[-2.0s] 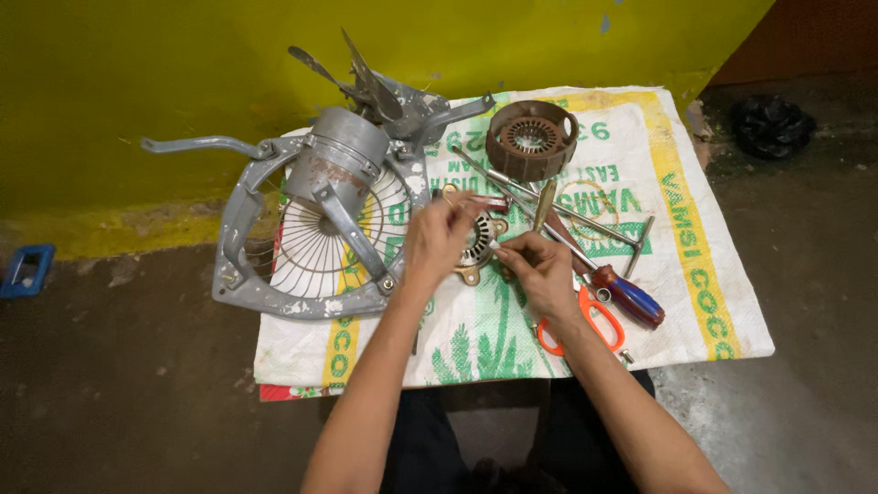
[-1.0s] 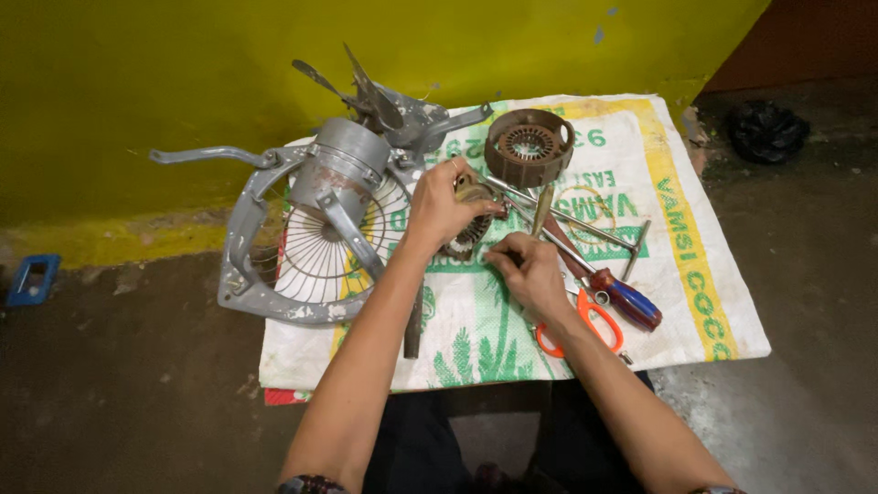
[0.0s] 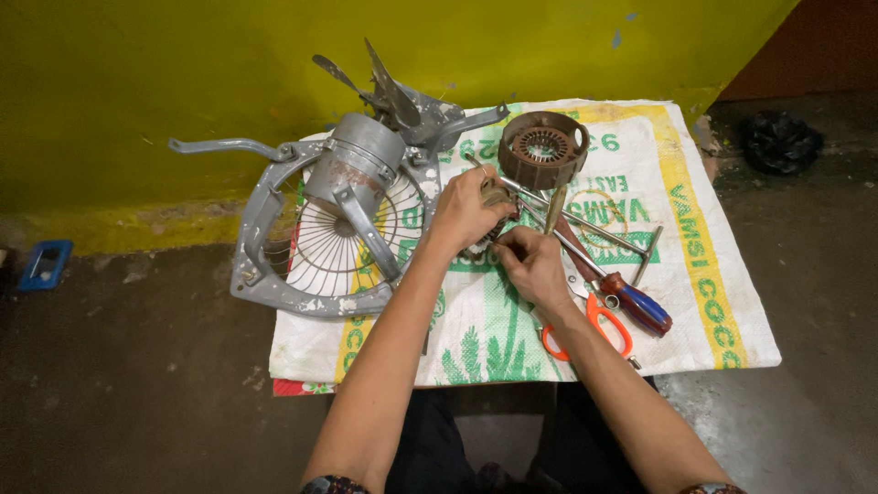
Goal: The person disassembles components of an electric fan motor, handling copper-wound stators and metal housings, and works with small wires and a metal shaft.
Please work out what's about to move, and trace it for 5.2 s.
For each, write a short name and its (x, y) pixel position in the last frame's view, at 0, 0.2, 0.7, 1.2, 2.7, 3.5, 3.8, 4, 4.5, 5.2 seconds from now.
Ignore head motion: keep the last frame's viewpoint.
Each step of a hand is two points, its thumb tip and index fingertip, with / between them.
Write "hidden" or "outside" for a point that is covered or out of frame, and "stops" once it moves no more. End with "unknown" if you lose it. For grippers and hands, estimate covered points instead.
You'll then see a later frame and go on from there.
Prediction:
left hand: (513, 210)/(497, 188) (514, 212)/(497, 191) (514, 211)/(496, 192) (513, 213)/(498, 194) (511, 221)/(505, 202) (514, 218)/(504, 196) (515, 214)/(506, 196) (511, 218)/(507, 199) (523, 215)/(521, 203) (518, 218)/(515, 205)

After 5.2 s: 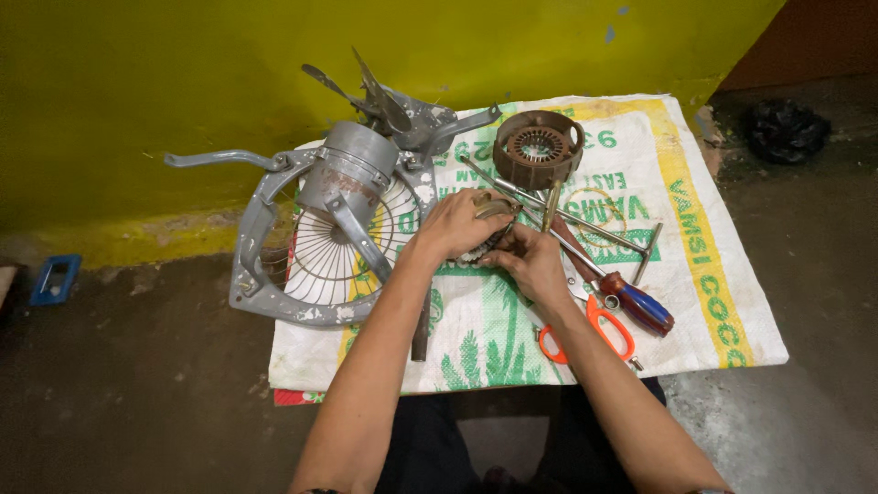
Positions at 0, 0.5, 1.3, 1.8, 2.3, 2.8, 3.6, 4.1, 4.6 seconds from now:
screwdriver with olive-yellow handle: (550, 209) (551, 209) (552, 196) (566, 195) (564, 193) (557, 193) (557, 195) (555, 197) (576, 210)
left hand: (507, 220)/(505, 207) (504, 220)/(503, 209) (509, 209)/(469, 185) (484, 216)/(486, 193) (484, 209)/(489, 186) (487, 216)/(484, 177) (477, 220)/(473, 195) (482, 206)/(471, 189) (482, 206)/(474, 190)
right hand: (490, 257)/(497, 251) (491, 256)/(496, 254) (539, 218)/(531, 217) (541, 217)/(534, 215) (534, 219)/(531, 218) (529, 220)/(526, 218) (528, 222)/(527, 220) (524, 229)/(525, 218) (523, 230)/(515, 211)

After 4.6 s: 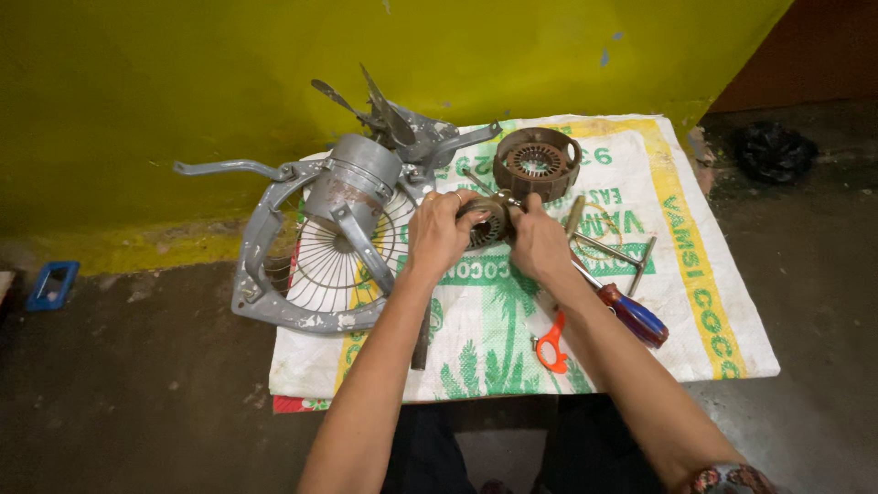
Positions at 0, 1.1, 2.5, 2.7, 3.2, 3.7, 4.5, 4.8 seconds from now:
brown round motor housing: (536, 163) (536, 163) (536, 163) (536, 163) (520, 165) (488, 178) (479, 180) (479, 180)
screwdriver with olive-yellow handle: (573, 218) (590, 215) (591, 215) (604, 222) (612, 228) (584, 226) stops
metal T-handle socket wrench: (598, 246) (598, 246) (598, 246) (598, 246) (613, 242) (579, 235) stops
small white insulation paper piece: (538, 325) (538, 325) (538, 325) (538, 325) (538, 325) (538, 325) (538, 325) (525, 303)
left hand: (483, 213)/(476, 198) (485, 220)/(463, 193) (482, 225)/(470, 175) (484, 228)/(477, 202) (487, 225)/(478, 201) (493, 229)/(483, 203) (542, 294)/(527, 280) (550, 334)/(524, 296)
right hand: (523, 237)/(515, 219) (521, 245)/(513, 212) (518, 232)/(520, 205) (533, 205)/(538, 170) (526, 192)/(522, 179) (522, 220)/(505, 216) (544, 276)/(545, 269) (543, 314)/(536, 280)

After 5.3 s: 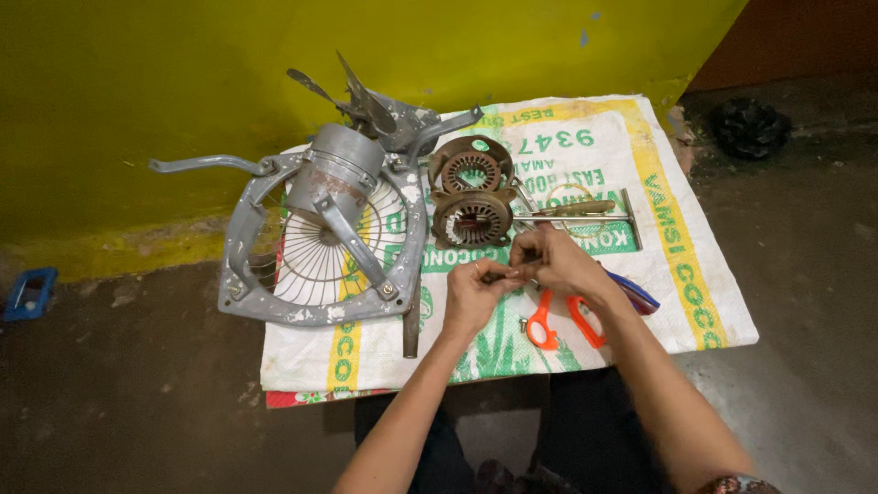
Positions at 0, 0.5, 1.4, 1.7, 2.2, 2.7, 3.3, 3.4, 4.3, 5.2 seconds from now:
small white insulation paper piece: (517, 272) (502, 256) (495, 255) (495, 257) (499, 262) (503, 267) (504, 269) (503, 269) (498, 270) (500, 260)
left hand: (518, 280)/(515, 271) (501, 262)/(504, 251) (493, 254)/(494, 253) (491, 254)/(496, 257) (497, 264)/(500, 260) (502, 270)/(503, 267) (504, 272)/(502, 273) (505, 270)/(504, 271) (503, 272)/(494, 274) (503, 280)/(501, 264)
right hand: (522, 279)/(523, 271) (527, 251)/(525, 238) (504, 254)/(502, 257) (504, 259)/(502, 257) (506, 261)/(502, 260) (508, 268)/(506, 267) (513, 269)/(508, 269) (510, 270)/(507, 269) (503, 268)/(501, 271) (502, 258)/(507, 262)

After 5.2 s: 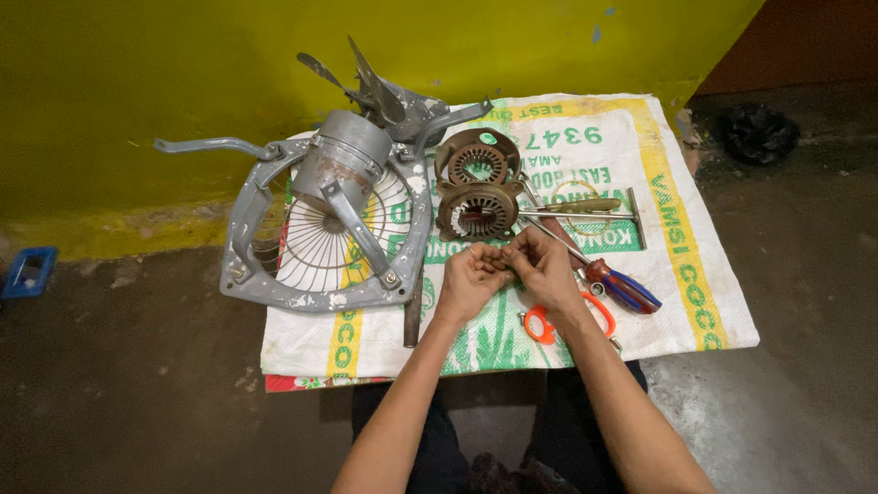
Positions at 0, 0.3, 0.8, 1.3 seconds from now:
small white insulation paper piece: (506, 252) (504, 265) (491, 260) (490, 268)
left hand: (507, 274)/(505, 258) (499, 258)/(500, 254) (492, 246)/(494, 254) (496, 254)/(496, 256)
right hand: (506, 252)/(511, 256) (506, 251)/(509, 258) (503, 261)/(506, 264) (500, 270)/(498, 268)

